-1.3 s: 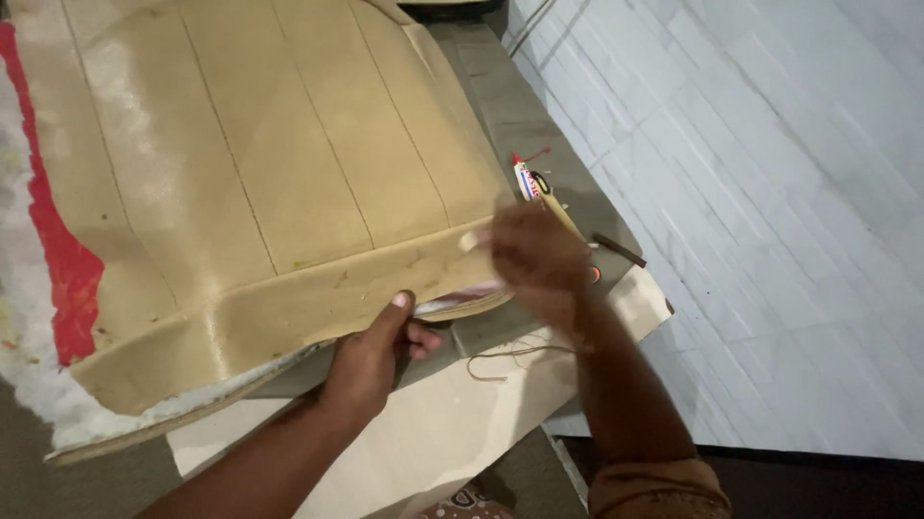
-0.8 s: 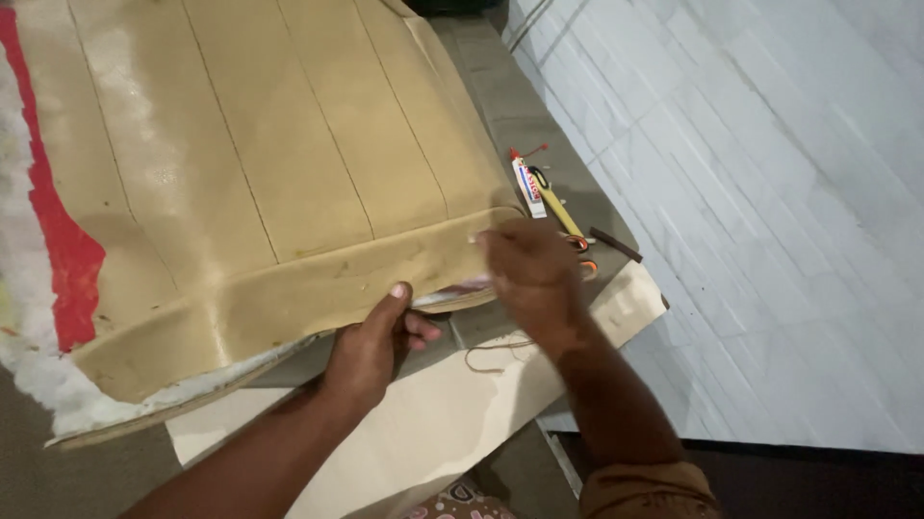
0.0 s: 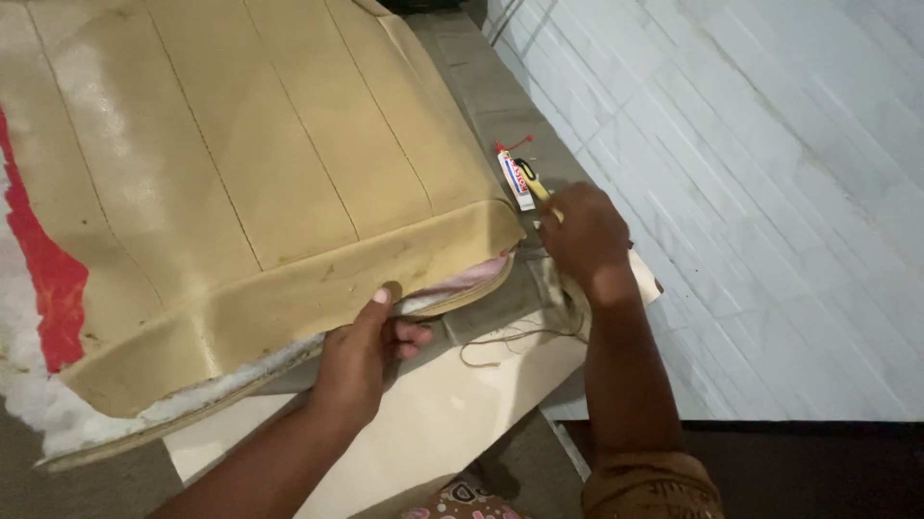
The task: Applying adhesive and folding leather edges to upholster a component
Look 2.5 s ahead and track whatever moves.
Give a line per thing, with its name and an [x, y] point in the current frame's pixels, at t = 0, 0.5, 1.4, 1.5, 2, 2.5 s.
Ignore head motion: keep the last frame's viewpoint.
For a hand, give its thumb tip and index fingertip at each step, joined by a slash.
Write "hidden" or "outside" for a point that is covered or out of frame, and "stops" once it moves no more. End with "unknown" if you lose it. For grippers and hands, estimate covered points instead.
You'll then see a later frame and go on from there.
white glue tube with red cap: [514, 176] [512, 166] [374, 318] [371, 315] [378, 314] [364, 329]
small cream-colored stick: [540, 223] [534, 226] [517, 233] stops
left hand: [380, 290]/[413, 309] [385, 363]/[409, 344] [384, 274]/[397, 255] [369, 283]/[370, 259] [356, 307]/[365, 280] [358, 316]/[363, 292]
right hand: [545, 215]/[539, 213] [516, 180]/[516, 158] [420, 304]/[417, 285] [421, 307]/[417, 289] [426, 317]/[427, 292] [433, 315]/[421, 307]

